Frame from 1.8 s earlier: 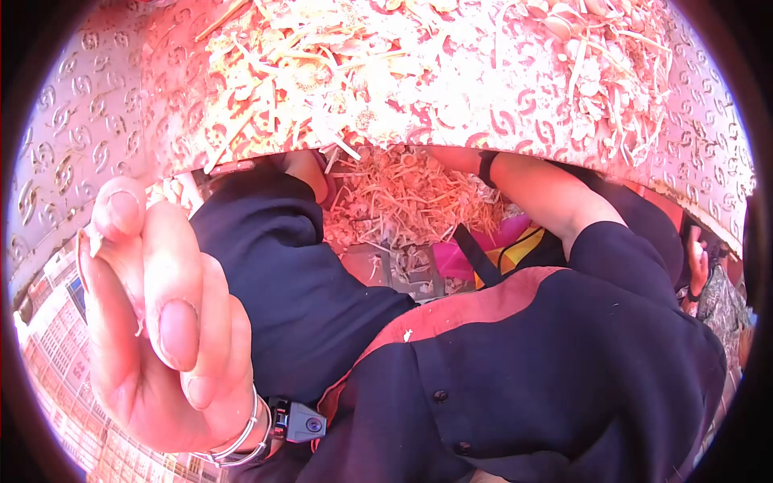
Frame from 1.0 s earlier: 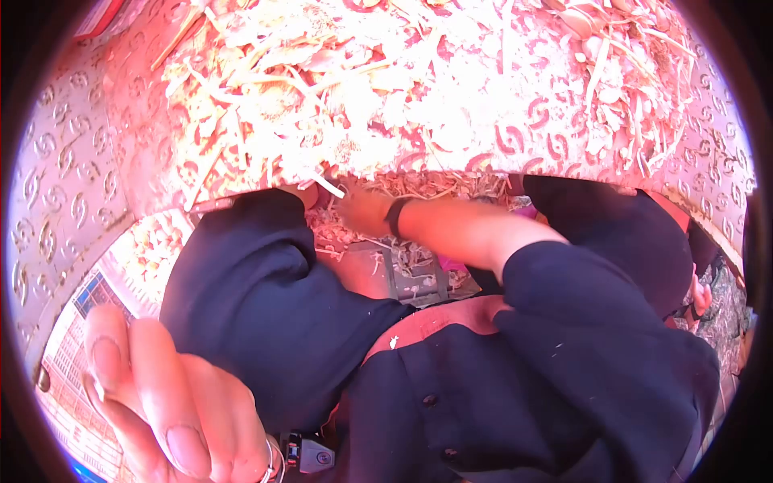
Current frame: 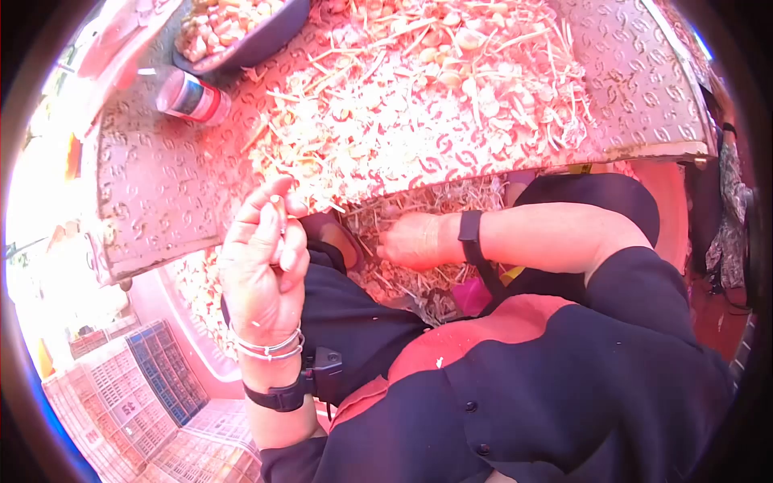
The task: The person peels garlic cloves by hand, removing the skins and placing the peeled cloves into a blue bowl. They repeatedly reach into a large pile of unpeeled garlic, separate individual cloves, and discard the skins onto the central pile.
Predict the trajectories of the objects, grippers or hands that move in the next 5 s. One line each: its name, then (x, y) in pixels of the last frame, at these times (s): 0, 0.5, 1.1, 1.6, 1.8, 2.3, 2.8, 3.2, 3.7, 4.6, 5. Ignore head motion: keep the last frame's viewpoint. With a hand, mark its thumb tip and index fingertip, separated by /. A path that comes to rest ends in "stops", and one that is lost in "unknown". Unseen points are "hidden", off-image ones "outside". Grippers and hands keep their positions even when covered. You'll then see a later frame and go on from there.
small pointed garlic clove: (279, 213) (598, 437) hidden hidden hidden hidden hidden hidden hidden hidden hidden
pale garlic clove: hidden hidden hidden hidden hidden hidden hidden (393, 55) (563, 482) (345, 74) (349, 82)
left hand: (267, 207)/(279, 177) (584, 445)/(615, 390) outside/(709, 400) (331, 49)/(355, 41) (355, 55)/(378, 47) (391, 70)/(399, 62) (339, 61)/(349, 54) (351, 67)/(360, 60) (343, 59)/(361, 52) (329, 69)/(373, 67) (327, 54)/(357, 55)
right hand: (399, 256)/(398, 251) (508, 117)/(501, 105) (496, 71)/(493, 66) (455, 79)/(451, 68) (440, 75)/(436, 65) (422, 58)/(421, 51) (404, 94)/(396, 85) (400, 54)/(388, 57) outside (353, 79)/(326, 54) (414, 75)/(409, 68)

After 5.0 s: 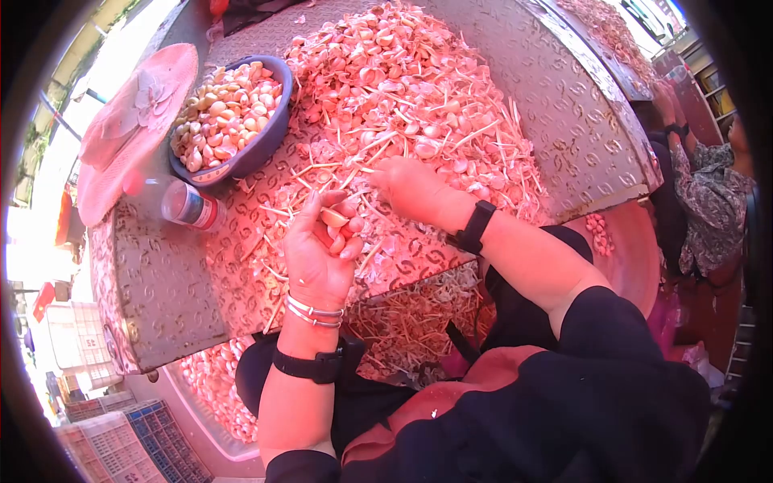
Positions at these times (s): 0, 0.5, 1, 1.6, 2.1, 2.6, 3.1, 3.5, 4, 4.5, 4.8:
pale garlic clove: (333, 219) (337, 222) (340, 225) hidden hidden (347, 238) hidden hidden hidden hidden hidden
garlic clove: hidden hidden hidden hidden hidden hidden (378, 185) (361, 190) (371, 189) (367, 193) (376, 181)
handful of peeled garlic cloves: hidden hidden hidden hidden hidden hidden hidden hidden (354, 204) (351, 221) (354, 209)
left hand: (314, 194)/(337, 195) (350, 195)/(356, 202) (337, 206)/(350, 191) (367, 213)/(375, 193) (364, 200)/(376, 195) (341, 196)/(357, 201) (362, 199)/(373, 196) (358, 196)/(359, 195) (373, 193)/(363, 196) (349, 194)/(346, 190) (371, 203)/(369, 191)
right hand: (384, 191)/(379, 185) (367, 204)/(363, 192) (373, 192)/(363, 185) (380, 212)/(370, 202) (373, 207)/(373, 199) (413, 170)/(403, 159) (392, 185)/(390, 174) (363, 195)/(359, 185) (368, 183)/(367, 188) (366, 176)/(364, 182) (372, 174)/(375, 180)

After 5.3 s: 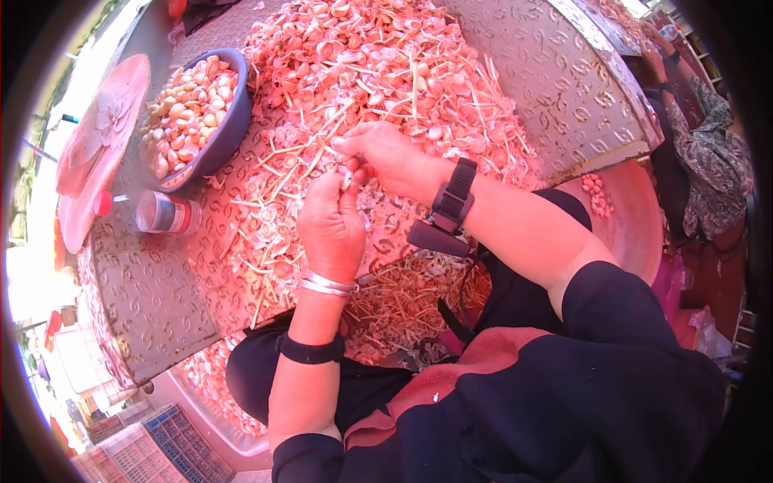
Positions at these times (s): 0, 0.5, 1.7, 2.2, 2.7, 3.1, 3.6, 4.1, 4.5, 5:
garlic clove: (347, 173) (319, 175) hidden hidden hidden hidden hidden hidden hidden hidden
garlic clove: hidden hidden (337, 170) (335, 183) (330, 187) (332, 162) (333, 163) (326, 175) (324, 170) hidden
left hand: (342, 179)/(340, 183) (310, 187)/(323, 181) (317, 181)/(323, 173) (328, 181)/(339, 186) (316, 183)/(328, 186) (319, 185)/(326, 173) (328, 179)/(326, 167) (329, 180)/(332, 179) (318, 183)/(317, 179) (297, 179)/(310, 182)
right hand: (332, 147)/(333, 151) (319, 160)/(309, 158) (339, 180)/(328, 166) (337, 185)/(339, 179) (335, 177)/(331, 171) (327, 164)/(319, 163) (330, 163)/(334, 162) (323, 175)/(331, 172) (322, 169)/(326, 172) (329, 141)/(325, 144)

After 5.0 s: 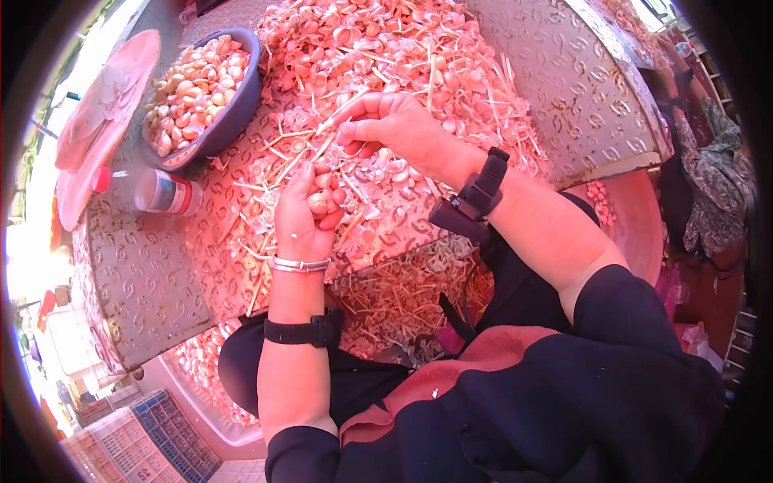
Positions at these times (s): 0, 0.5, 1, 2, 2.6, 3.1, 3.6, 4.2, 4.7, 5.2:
handful of peeled garlic cloves: (320, 200) (234, 247) (194, 407) hidden hidden hidden hidden hidden hidden hidden
small garlic clove: hidden hidden hidden hidden hidden hidden hidden hidden (333, 185) (304, 208)
left hand: (306, 163)/(319, 167) (200, 204)/(227, 199) (174, 400)/(178, 393) (290, 189)/(331, 187) (337, 222)/(327, 197) (320, 193)/(330, 191) (326, 191)/(338, 179) (307, 188)/(310, 180) (324, 196)/(318, 183) outside
right hand: (344, 125)/(339, 129) (386, 156)/(374, 149) (371, 157)/(368, 150) (339, 198)/(318, 174) (410, 145)/(404, 141) (363, 176)/(358, 168) (367, 166)/(365, 159) (376, 168)/(374, 161) (345, 197)/(335, 175) outside/(460, 482)

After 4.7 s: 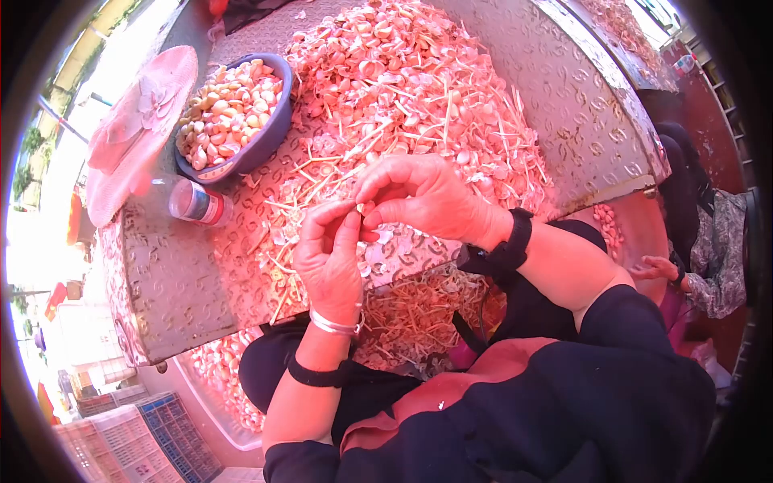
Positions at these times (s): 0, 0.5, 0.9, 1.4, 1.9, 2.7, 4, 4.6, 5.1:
small garlic clove: (364, 209) (338, 227) (319, 240) (298, 256) (328, 241) hidden hidden hidden hidden
plump garlic clove: hidden hidden hidden hidden (393, 153) (393, 153) (362, 204) (359, 270) (356, 383)
left hand: (355, 218)/(350, 206) (424, 475)/(414, 458) (400, 451)/(384, 438) (283, 234)/(298, 234) (318, 224)/(330, 221) (338, 218)/(346, 225) (355, 222)/(342, 208) (407, 467)/(391, 452) (338, 396)/(337, 361)
right hand: (373, 219)/(366, 201) (446, 445)/(463, 450) (457, 414)/(464, 399) (382, 212)/(380, 206) (392, 215)/(391, 208) (393, 153)/(391, 144) (368, 206)/(356, 195) (540, 349)/(428, 465) (369, 366)/(329, 339)

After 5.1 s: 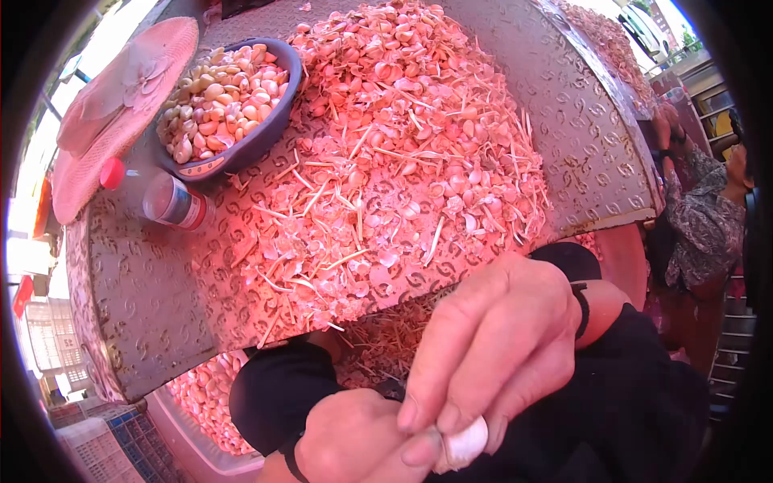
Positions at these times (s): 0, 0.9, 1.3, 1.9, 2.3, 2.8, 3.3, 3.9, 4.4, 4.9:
plump garlic clove: (464, 442) (353, 265) hidden hidden hidden hidden (364, 275) (291, 266) (315, 265) hidden
white garlic clove: hidden hidden hidden hidden (391, 223) (404, 272) (431, 376) (286, 216) (316, 232) hidden
left hand: (426, 455)/(420, 418) (336, 224)/(353, 231) (362, 225)/(372, 227) (394, 232)/(395, 237) (371, 227)/(381, 237) (337, 243)/(352, 244) (340, 245)/(373, 251) (247, 229)/(273, 198) (290, 232)/(301, 204) (374, 215)/(371, 198)
right hand: (507, 427)/(464, 410) (411, 191)/(404, 176) (416, 217)/(409, 204) (404, 238)/(398, 231) (399, 220)/(387, 215) outside (448, 367)/(416, 357) (380, 179)/(362, 166) (400, 197)/(403, 183) (406, 195)/(393, 198)

